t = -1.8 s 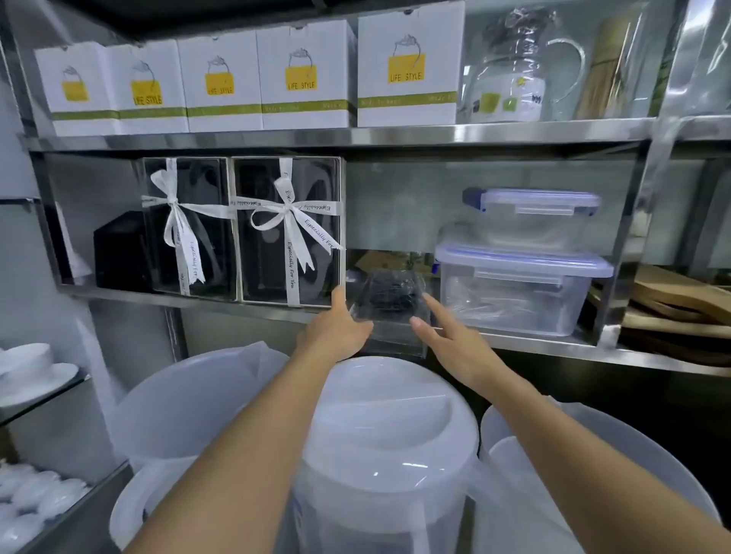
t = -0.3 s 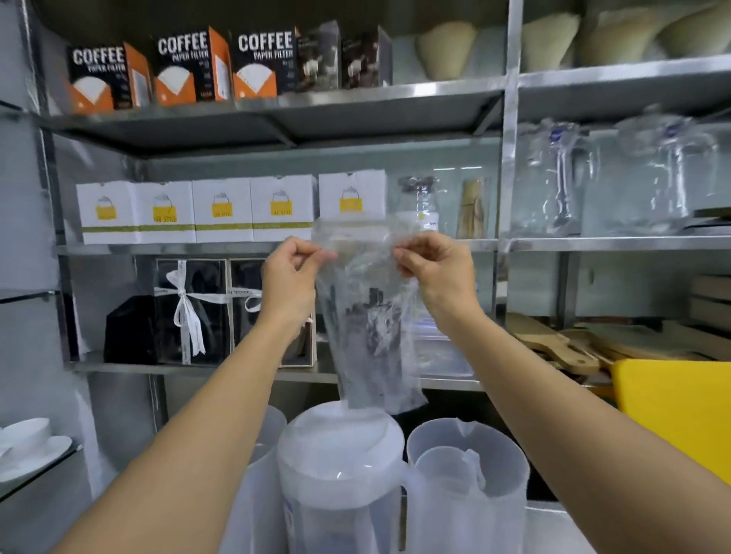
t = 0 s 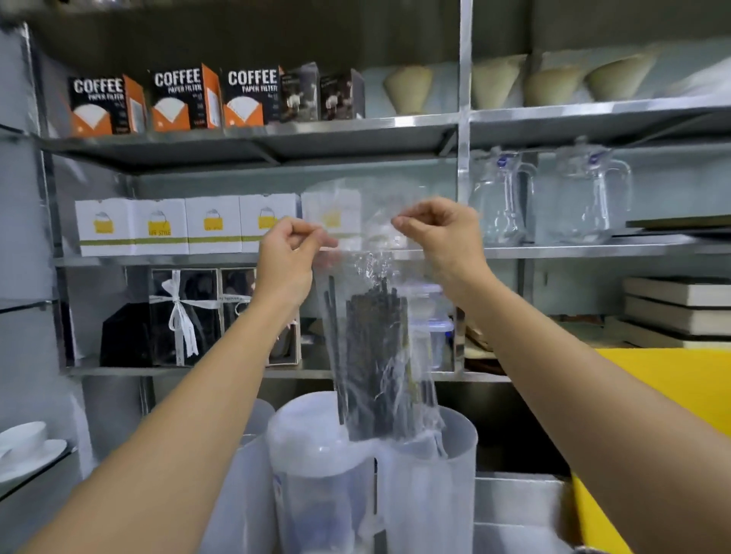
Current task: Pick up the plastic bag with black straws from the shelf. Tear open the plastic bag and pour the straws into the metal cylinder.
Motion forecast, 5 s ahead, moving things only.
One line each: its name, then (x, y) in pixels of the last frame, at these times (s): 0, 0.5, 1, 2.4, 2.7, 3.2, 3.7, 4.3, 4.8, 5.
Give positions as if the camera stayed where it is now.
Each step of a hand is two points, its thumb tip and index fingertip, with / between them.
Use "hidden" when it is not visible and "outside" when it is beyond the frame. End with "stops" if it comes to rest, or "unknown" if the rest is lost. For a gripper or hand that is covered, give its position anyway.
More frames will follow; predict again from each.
clear plastic bag: (375, 314) (516, 500) outside outside outside outside outside outside outside outside
bunch of black straws: (375, 363) outside outside outside outside outside outside outside outside outside
left hand: (320, 230)/(322, 231) (437, 370)/(438, 377) (644, 494)/(660, 505) outside outside outside outside outside outside outside
right hand: (390, 221)/(399, 220) (533, 364)/(553, 378) outside outside outside outside outside outside outside outside

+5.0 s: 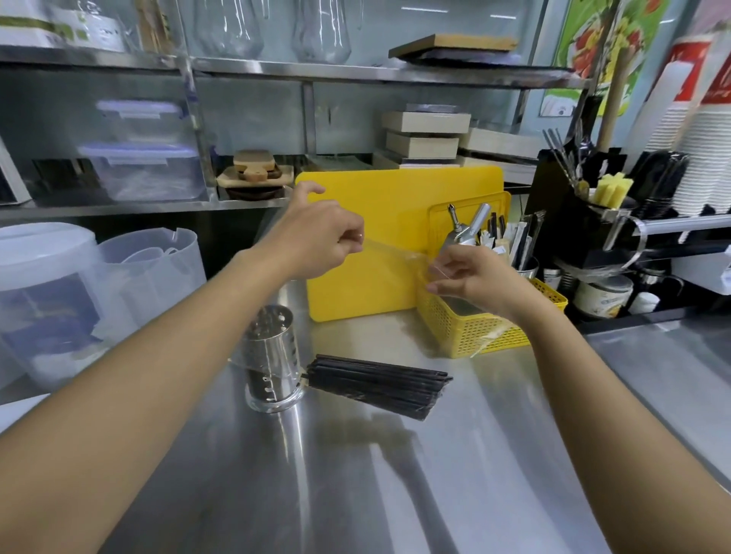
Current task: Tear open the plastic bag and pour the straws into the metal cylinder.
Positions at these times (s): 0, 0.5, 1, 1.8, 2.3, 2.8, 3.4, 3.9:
clear plastic bag: (371, 320) (378, 278) (380, 288) (376, 242) (371, 260) (364, 272) (353, 275) (350, 278)
bunch of black straws: (379, 384) (379, 328) (408, 364) (398, 330) (402, 345) (390, 345) (385, 334) (385, 329)
left hand: (363, 233)/(358, 239) (365, 195)/(362, 197) (341, 205)/(325, 175) (280, 274)/(287, 276) (272, 293)/(244, 276) (265, 301)/(261, 300) (272, 292)/(242, 268) (271, 260)/(266, 262)
right hand: (423, 288)/(428, 272) (458, 313)/(472, 279) (467, 265)/(463, 261) (502, 250)/(489, 238) (482, 252)/(469, 238) (454, 256)/(454, 252) (435, 246)/(432, 243) (438, 246)/(430, 241)

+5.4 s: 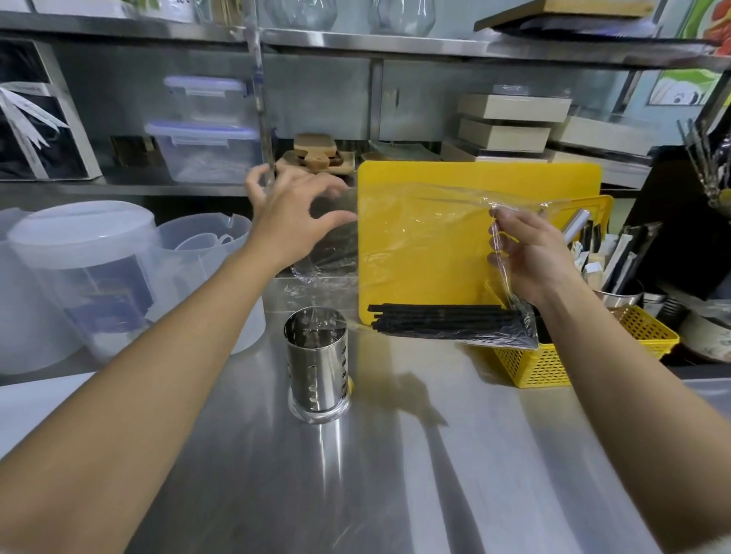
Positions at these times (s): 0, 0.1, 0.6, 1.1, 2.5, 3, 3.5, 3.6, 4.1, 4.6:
clear plastic bag: (405, 260) (406, 261) (405, 253) (405, 246) (389, 226) (380, 219) (374, 216) (372, 215) (357, 222) (332, 221)
bunch of black straws: (448, 321) (448, 319) (408, 320) (411, 318) (416, 294) (409, 286) (409, 286) (405, 287) (393, 291) (376, 281)
left hand: (357, 203)/(347, 186) (380, 199)/(372, 189) (410, 162)/(393, 178) (409, 162)/(397, 174) (334, 178)/(334, 185) (303, 188)/(304, 195) (287, 193)/(293, 201) (279, 197)/(286, 203) (269, 207)/(275, 214) (236, 229)/(245, 237)
right hand: (495, 214)/(490, 213) (490, 212)/(486, 210) (493, 261)/(487, 252) (497, 272)/(494, 275) (487, 203)/(486, 205) (458, 186)/(457, 190) (444, 181)/(444, 185) (437, 184)/(438, 190) (468, 232)/(465, 224) (429, 182)/(429, 188)

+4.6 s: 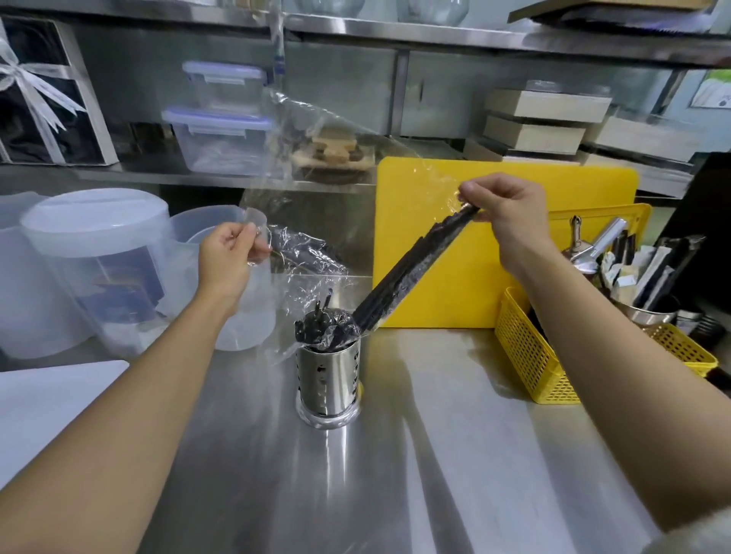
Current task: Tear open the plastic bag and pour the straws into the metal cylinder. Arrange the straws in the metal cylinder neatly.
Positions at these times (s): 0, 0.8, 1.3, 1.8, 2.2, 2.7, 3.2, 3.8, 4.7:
clear plastic bag: (354, 223) (322, 230) (311, 198) (319, 165) (367, 138) (532, 257) (540, 510) (517, 458) (517, 458)
bunch of black straws: (394, 286) (336, 320) (331, 326) (331, 326) (331, 326) (331, 326) (331, 326) (331, 326) (337, 324)
left hand: (251, 225)/(260, 234) (223, 244)/(232, 250) (211, 216)/(219, 226) (209, 184)/(213, 199) (243, 148)/(247, 162) (387, 252)/(390, 267) (446, 441)/(449, 461) (427, 450)/(414, 457) (309, 318)/(303, 313)
right hand: (460, 184)/(459, 191) (423, 183)/(417, 188) (438, 147)/(429, 156) (455, 120)/(448, 126) (520, 78)/(515, 86) (696, 193)/(691, 203) (649, 423)/(640, 433) (591, 417)/(599, 414) (345, 315)/(362, 313)

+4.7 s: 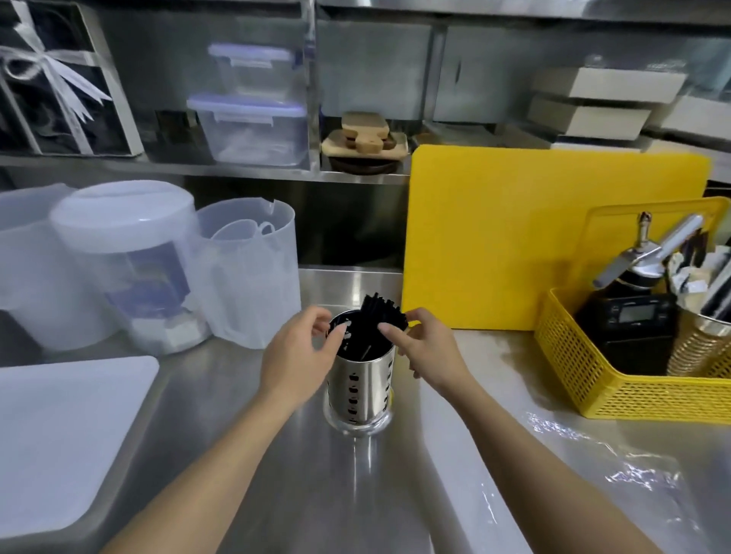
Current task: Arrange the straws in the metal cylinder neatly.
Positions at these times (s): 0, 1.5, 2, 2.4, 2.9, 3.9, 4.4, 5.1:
bunch of black straws: (370, 329) (373, 336) (376, 334) (397, 283) (399, 253) (385, 418) (393, 453) (390, 468)
left hand: (342, 324)/(335, 318) (382, 309)/(392, 299) (385, 309)/(392, 299) (385, 283)/(386, 266) (430, 255)/(419, 244) (417, 400)/(423, 392) (423, 427)/(441, 418) (419, 447)/(441, 431)
right hand: (380, 321)/(397, 317) (383, 311)/(393, 316) (392, 296)/(398, 300) (413, 219)/(421, 227) (406, 170)/(418, 181) (399, 328)/(386, 363) (402, 370)/(393, 383) (390, 389)/(394, 408)

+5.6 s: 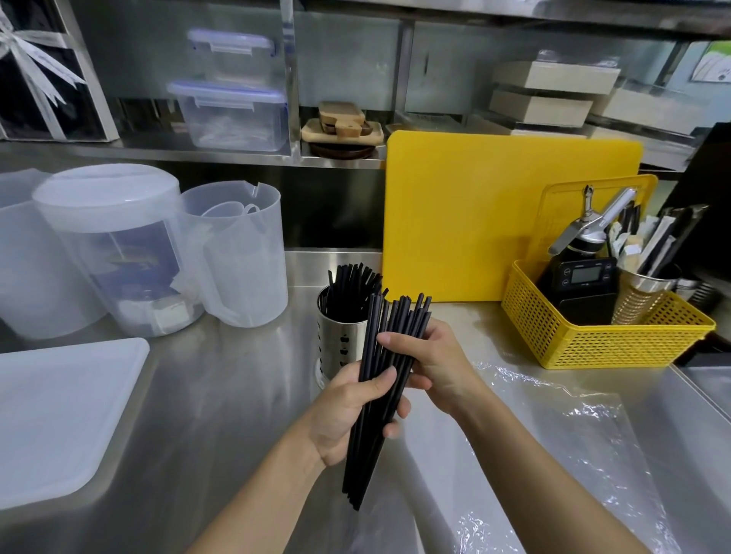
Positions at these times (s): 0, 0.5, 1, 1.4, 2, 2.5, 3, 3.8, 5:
bunch of black straws: (379, 397) (381, 400) (381, 406) (381, 408) (377, 415) (369, 414) (366, 424) (365, 425) (341, 361)
left hand: (402, 370)/(419, 367) (400, 360)/(418, 376) (403, 378)/(425, 377) (405, 385)/(413, 387) (405, 399)/(413, 396) (395, 401)/(404, 399) (398, 417)/(408, 418) (398, 431)/(408, 423) (350, 305)/(369, 326)
right hand: (379, 337)/(387, 343) (376, 337)/(376, 341) (376, 341)/(380, 341) (379, 344)/(385, 353) (412, 328)/(414, 335) (409, 316)/(407, 321) (403, 332)/(402, 335) (399, 355)/(395, 356) (413, 303)/(411, 303)

